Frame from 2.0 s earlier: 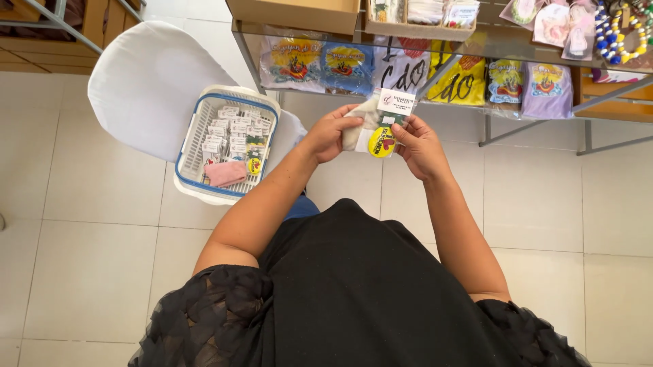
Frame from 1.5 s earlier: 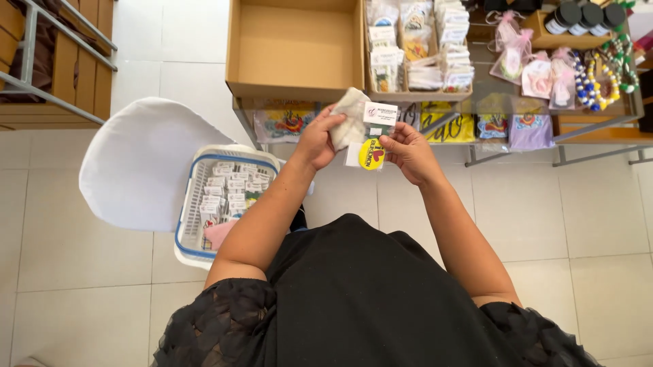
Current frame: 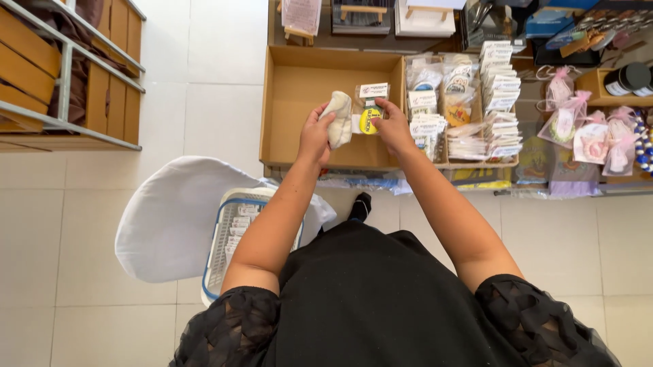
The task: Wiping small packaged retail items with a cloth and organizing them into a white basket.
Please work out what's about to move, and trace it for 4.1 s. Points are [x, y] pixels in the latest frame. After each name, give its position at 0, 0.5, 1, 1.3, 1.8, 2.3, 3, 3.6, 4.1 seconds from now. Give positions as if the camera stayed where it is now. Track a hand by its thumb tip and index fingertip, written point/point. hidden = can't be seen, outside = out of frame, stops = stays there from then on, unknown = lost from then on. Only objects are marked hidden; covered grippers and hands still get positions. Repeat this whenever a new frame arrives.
white wiping cloth: [338, 117] [352, 104] [348, 105] [342, 100] [336, 89] [334, 91] [350, 120] [355, 225] [352, 260]
packaged yellow pineapple souvenir: [371, 110] [375, 80] [372, 78] [366, 74] [366, 72] [363, 77] [382, 83] hidden hidden
left hand: [332, 112]/[327, 102] [346, 99]/[340, 89] [346, 104]/[340, 92] [339, 100]/[335, 87] [331, 98]/[331, 85] [329, 100]/[330, 87] [348, 131]/[339, 117] [353, 239]/[349, 230] [330, 280]/[333, 270]
right hand: [375, 121]/[378, 99] [376, 110]/[382, 78] [361, 129]/[358, 109] [364, 111]/[352, 101] [359, 108]/[348, 93] [354, 108]/[348, 94] [358, 143]/[361, 130] [357, 230]/[355, 220] [351, 261]/[353, 251]

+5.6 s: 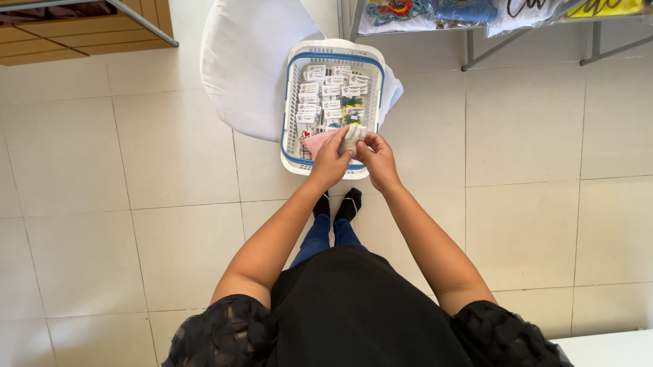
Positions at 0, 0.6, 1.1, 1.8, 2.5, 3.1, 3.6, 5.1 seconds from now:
white wiping cloth: [353, 139] [340, 112] [338, 113] [332, 115] [329, 119] [341, 127] [345, 131] [339, 104]
packaged yellow pineapple souvenir: [353, 118] [353, 118] [353, 118] [362, 121] [360, 97] [375, 117] [376, 119] [374, 98]
left hand: [353, 156]/[350, 128] [344, 119]/[334, 105] [342, 117]/[333, 104] [336, 120]/[328, 106] [332, 124]/[325, 109] [343, 136]/[347, 109] [346, 140]/[351, 113] [341, 107]/[340, 92]
right hand: [358, 141]/[359, 133] [357, 120]/[359, 115] [358, 121]/[359, 108] [368, 109]/[367, 100] [369, 98]/[370, 97] [405, 90]/[406, 88] [409, 95]/[411, 94] [385, 89]/[384, 86]

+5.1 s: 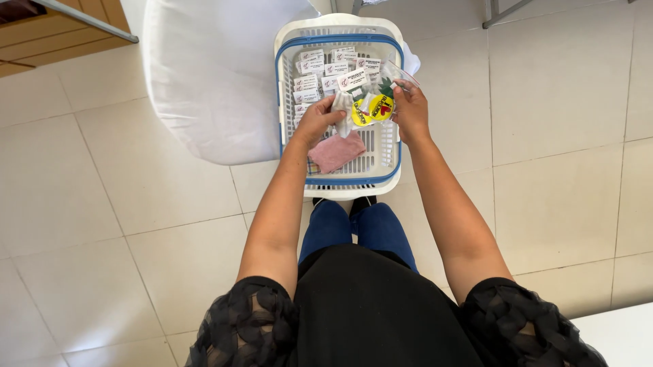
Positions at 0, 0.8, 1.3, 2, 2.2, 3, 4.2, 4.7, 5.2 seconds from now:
white wiping cloth: [343, 111] [347, 107] [402, 147] [529, 136] [584, 142] outside outside outside outside
packaged yellow pineapple souvenir: [386, 97] [387, 114] [421, 163] [492, 165] [539, 164] outside outside outside outside
left hand: [346, 115]/[342, 95] [349, 111]/[339, 88] [390, 158]/[394, 140] [512, 154]/[533, 122] [566, 153]/[593, 128] outside outside outside outside
right hand: [399, 85]/[398, 81] [403, 106]/[403, 106] [442, 149]/[438, 144] [508, 145]/[500, 133] [556, 143]/[548, 130] outside outside outside outside

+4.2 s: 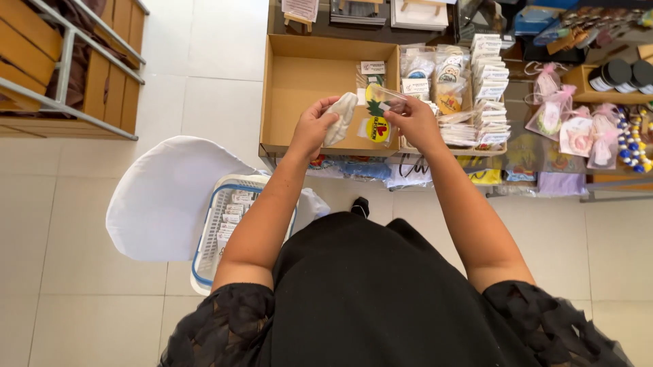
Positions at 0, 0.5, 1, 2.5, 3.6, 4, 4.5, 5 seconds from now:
white wiping cloth: [341, 115] [349, 97] [349, 104] [347, 111] [352, 285] [319, 327] [241, 323] [206, 270]
packaged yellow pineapple souvenir: [380, 115] [376, 96] [378, 87] [380, 91] hidden hidden hidden hidden
left hand: [337, 118]/[339, 98] [347, 100]/[347, 81] [347, 104]/[347, 87] [337, 113]/[339, 93] [348, 294]/[353, 273] [319, 340]/[318, 311] [240, 332]/[244, 305] [201, 271]/[204, 254]
right hand: [383, 115]/[391, 106] [377, 99]/[379, 90] [393, 82]/[389, 66] [387, 143]/[387, 130] [353, 285]/[356, 274] [326, 322]/[323, 317] [245, 318]/[249, 314] [245, 270]/[248, 265]

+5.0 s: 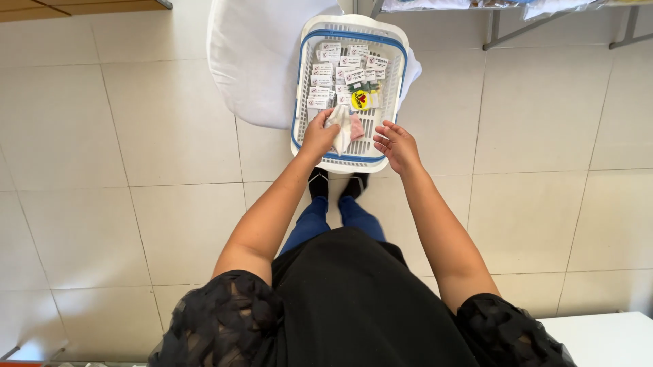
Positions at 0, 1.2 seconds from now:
white wiping cloth: [341, 127] [339, 111]
left hand: [337, 128]/[335, 111] [335, 112]/[336, 98]
right hand: [386, 126]/[385, 123] [348, 103]/[352, 104]

